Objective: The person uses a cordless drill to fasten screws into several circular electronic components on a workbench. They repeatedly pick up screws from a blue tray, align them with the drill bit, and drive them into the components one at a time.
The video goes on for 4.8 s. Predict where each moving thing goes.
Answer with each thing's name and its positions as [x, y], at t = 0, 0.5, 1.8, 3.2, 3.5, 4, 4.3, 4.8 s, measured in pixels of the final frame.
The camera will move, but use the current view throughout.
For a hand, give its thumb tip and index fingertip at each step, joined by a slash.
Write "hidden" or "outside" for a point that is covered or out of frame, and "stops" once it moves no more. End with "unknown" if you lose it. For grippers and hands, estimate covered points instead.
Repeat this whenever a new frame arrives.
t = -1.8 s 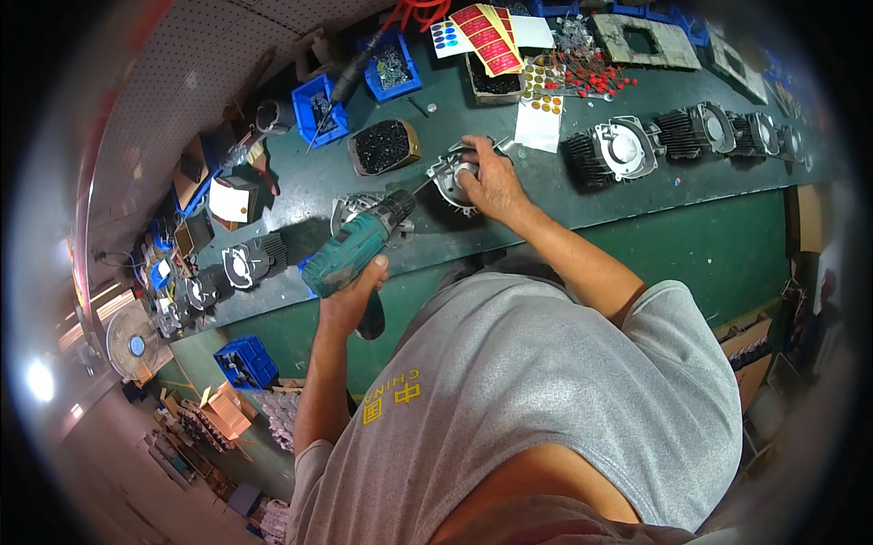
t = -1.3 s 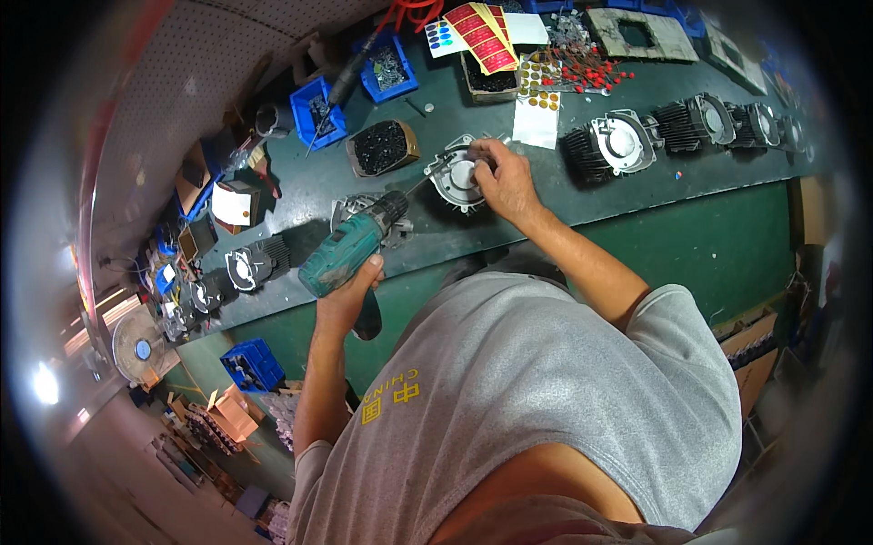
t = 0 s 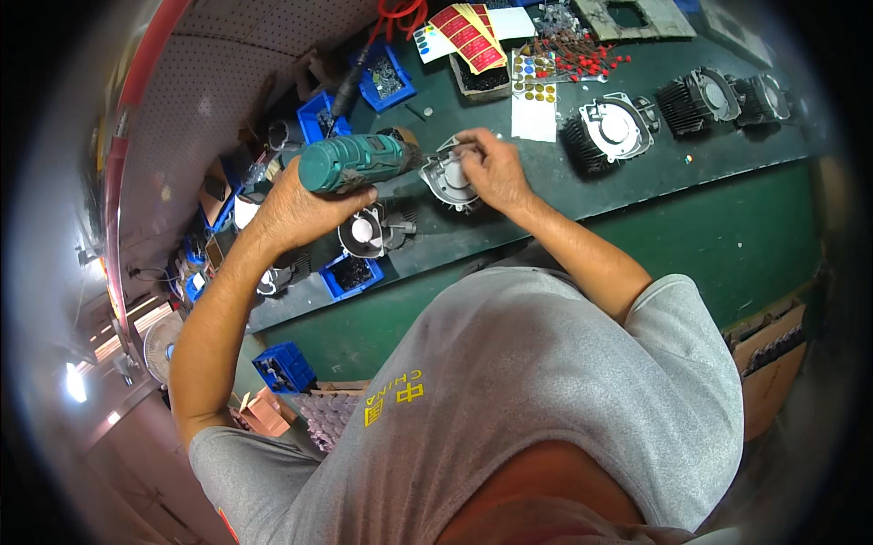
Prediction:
teal cordless drill: [352, 161] [362, 153] [362, 150] [363, 150] [362, 151] [368, 163] [333, 137] [276, 198]
left hand: [374, 195]/[370, 166] [384, 192]/[383, 160] [370, 191]/[375, 163] [367, 190]/[371, 169] [367, 190]/[371, 169] [375, 195]/[380, 168] [371, 174]/[369, 172] [303, 205]/[289, 200]
right hand: [467, 156]/[461, 136] [464, 139]/[465, 130] [465, 140]/[463, 132] [464, 141]/[461, 134] [465, 141]/[463, 134] [467, 136]/[463, 129] [472, 133]/[468, 127] [476, 129]/[474, 122]

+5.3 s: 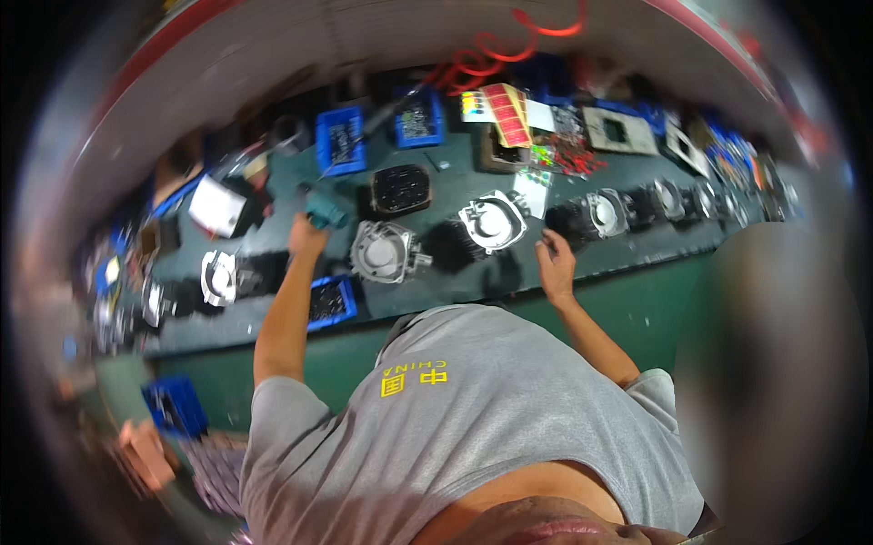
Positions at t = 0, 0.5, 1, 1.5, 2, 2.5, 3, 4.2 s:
left hand: [324, 230]/[309, 217] [327, 228]/[316, 216] [293, 292]/[292, 306] [403, 355]/[400, 365] [387, 437]/[392, 441] [388, 452]/[393, 455] [307, 443]/[310, 442] [257, 354]/[260, 349]
right hand: [540, 246]/[545, 234] [540, 366]/[542, 363] [527, 296]/[527, 297] [555, 310]/[557, 311] [488, 309]/[489, 306] [453, 314]/[454, 308] [400, 314]/[404, 306] [384, 433]/[385, 434]

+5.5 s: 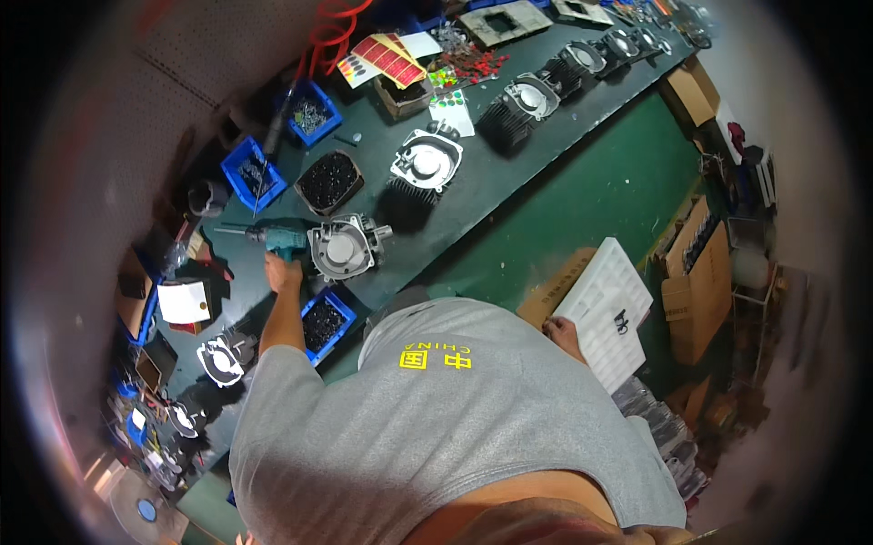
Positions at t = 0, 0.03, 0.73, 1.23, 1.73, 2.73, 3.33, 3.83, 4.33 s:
teal cordless drill: [282, 240] [284, 239] [264, 282] [323, 311] [353, 281] [348, 348] [346, 321] [357, 283] [462, 173]
black screw: hidden hidden hidden hidden hidden hidden [340, 126] [432, 100] [523, 88]
left hand: [296, 262]/[272, 252] [294, 261]/[274, 253] [284, 293]/[270, 297] [342, 302]/[332, 295] [379, 273]/[358, 265] [368, 330]/[352, 324] [366, 309]/[353, 305] [389, 279]/[375, 272] [486, 189]/[467, 175]
right hand: [546, 327]/[544, 328] [549, 317]/[546, 318] [540, 247]/[538, 247] [533, 208]/[531, 207] [483, 127]/[477, 121] [346, 173]/[339, 176] [329, 122]/[329, 127] [402, 123]/[390, 123] [536, 87]/[530, 89]

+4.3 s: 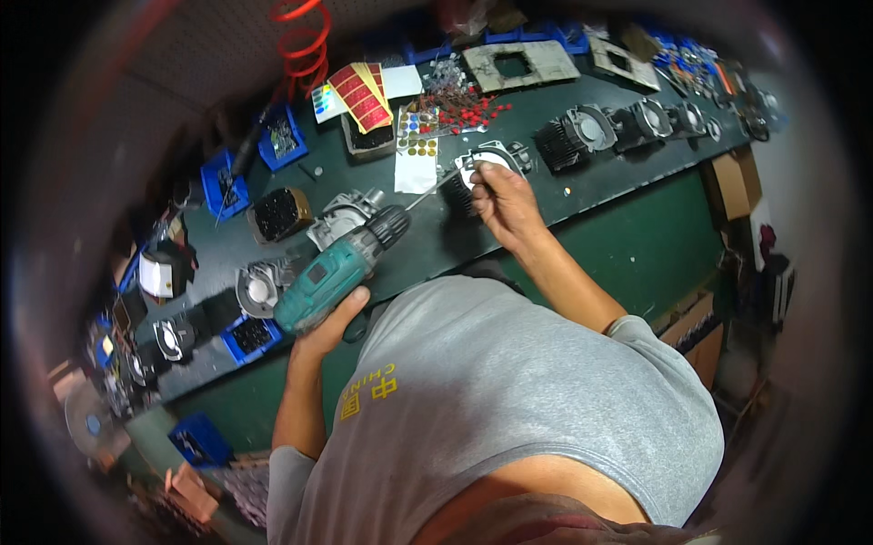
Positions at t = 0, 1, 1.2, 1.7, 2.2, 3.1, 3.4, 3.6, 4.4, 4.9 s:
teal cordless drill: [331, 277] [393, 261] [394, 250] [398, 217] [461, 112] [466, 119] [419, 176] [404, 228] [372, 278] [378, 300]
black screw: [468, 165] [509, 161] [494, 162] [482, 158] hidden hidden hidden hidden hidden hidden
left hand: [363, 292]/[357, 268] [432, 274]/[418, 256] [432, 263]/[421, 251] [431, 233]/[423, 228] [465, 148]/[462, 129] [482, 159]/[467, 136] [454, 212]/[435, 189] [439, 248]/[427, 228] [410, 293]/[412, 282] [416, 299]/[411, 289]
right hand: [486, 166]/[477, 168] [524, 141]/[516, 152] [529, 141]/[522, 146] [500, 160]/[503, 143] [500, 162]/[498, 141] [499, 166]/[501, 147] [540, 157]/[527, 149] [542, 163]/[532, 157] [513, 168]/[503, 178] [473, 156]/[467, 138]

